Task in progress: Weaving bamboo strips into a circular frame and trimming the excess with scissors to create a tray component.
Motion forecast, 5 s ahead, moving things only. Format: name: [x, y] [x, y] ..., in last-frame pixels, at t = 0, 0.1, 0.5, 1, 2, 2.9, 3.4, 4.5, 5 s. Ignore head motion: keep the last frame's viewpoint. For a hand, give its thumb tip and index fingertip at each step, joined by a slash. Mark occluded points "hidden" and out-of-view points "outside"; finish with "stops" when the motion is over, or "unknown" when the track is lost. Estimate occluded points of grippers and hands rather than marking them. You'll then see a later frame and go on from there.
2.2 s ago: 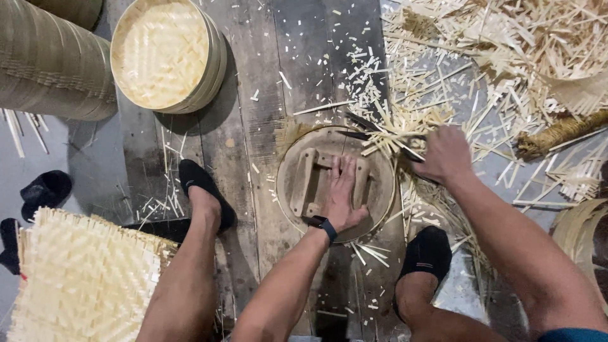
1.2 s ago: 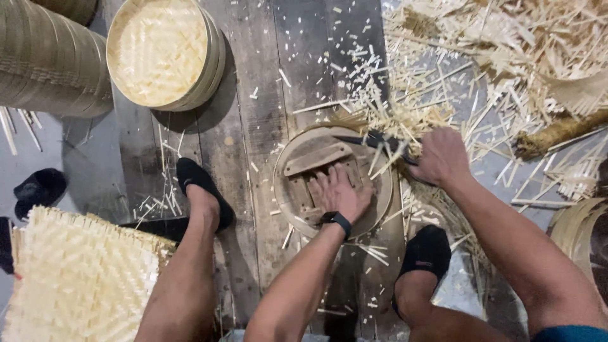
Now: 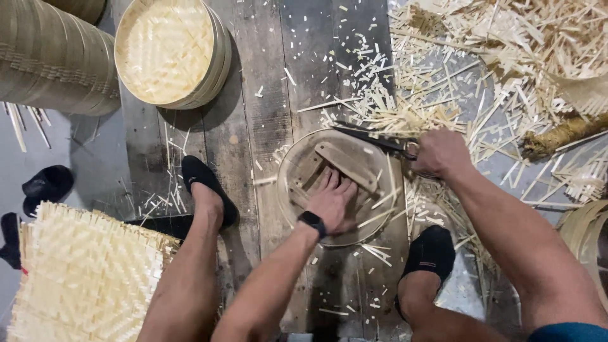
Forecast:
black scissors: [389, 143] [403, 142] [468, 136] [477, 140] stops
round wooden mold with feet: [337, 186] [335, 186] [339, 187] [339, 187] [332, 188] [341, 169] [380, 214] [420, 190] [333, 184]
round woven bamboo tray: [337, 186] [335, 186] [338, 187] [342, 185] [333, 188] [342, 167] [373, 179] [344, 164] [206, 50]
left hand: [357, 223]/[355, 179] [343, 224]/[353, 186] [356, 127]/[349, 132] [370, 139]/[363, 136] [280, 173]/[273, 173] [317, 213]/[320, 214] [351, 213]/[327, 182] [382, 198]/[370, 167] [234, 122]/[239, 115]
right hand: [411, 151]/[433, 158] [433, 160]/[441, 162] [472, 170]/[498, 150] [393, 187]/[399, 193] [375, 219]/[382, 218] [391, 195]/[401, 195] [413, 168]/[378, 147] [425, 213]/[412, 220] [419, 216]/[411, 224]

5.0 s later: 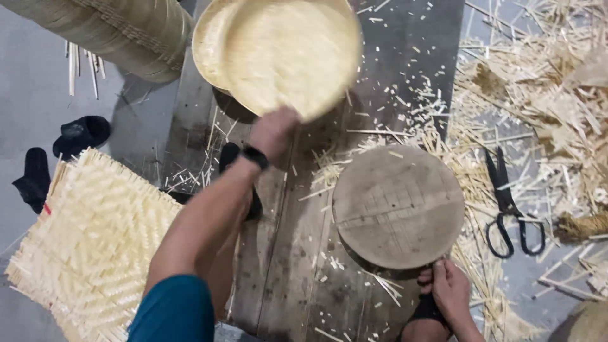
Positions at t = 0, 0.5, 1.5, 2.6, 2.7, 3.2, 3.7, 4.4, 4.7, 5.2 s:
round woven bamboo tray: [291, 55] [238, 35] [239, 52] stops
square woven bamboo mat: [95, 247] [95, 247] [95, 247] [109, 233] [107, 230] [109, 263] [377, 199] [383, 188] [426, 212] [382, 191]
left hand: [288, 125]/[295, 120] [254, 89]/[261, 82] [170, 281]/[134, 245] [136, 272]/[125, 246] [127, 269]/[121, 242] [154, 232]/[172, 196] [391, 286]/[392, 256] [328, 181]/[317, 181] [409, 268]/[411, 264] [325, 184]/[311, 172]
right hand: [437, 261]/[426, 268] [450, 267]/[436, 272] [402, 257]/[390, 266] [412, 255]/[400, 260] [412, 255]/[401, 259] [436, 252]/[421, 254] [448, 217]/[453, 213] [377, 221]/[382, 191] [381, 226]/[387, 200] [380, 226]/[385, 195]

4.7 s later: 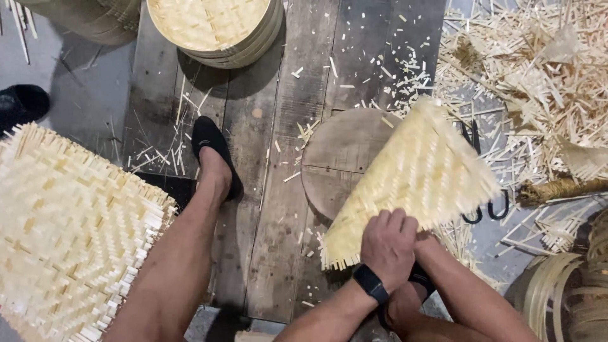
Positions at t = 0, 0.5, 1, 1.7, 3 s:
square woven bamboo mat: [413, 181] [365, 164] [346, 159] [359, 153] [382, 208]
bamboo strip hoop: hidden hidden outside outside [482, 273]
left hand: [401, 235]/[403, 230] [305, 161]/[288, 149] [300, 159]/[281, 147] [315, 155]/[282, 131] [401, 122]/[396, 187]
right hand: [368, 198]/[372, 172] [368, 197]/[373, 167] outside outside [425, 178]/[451, 176]

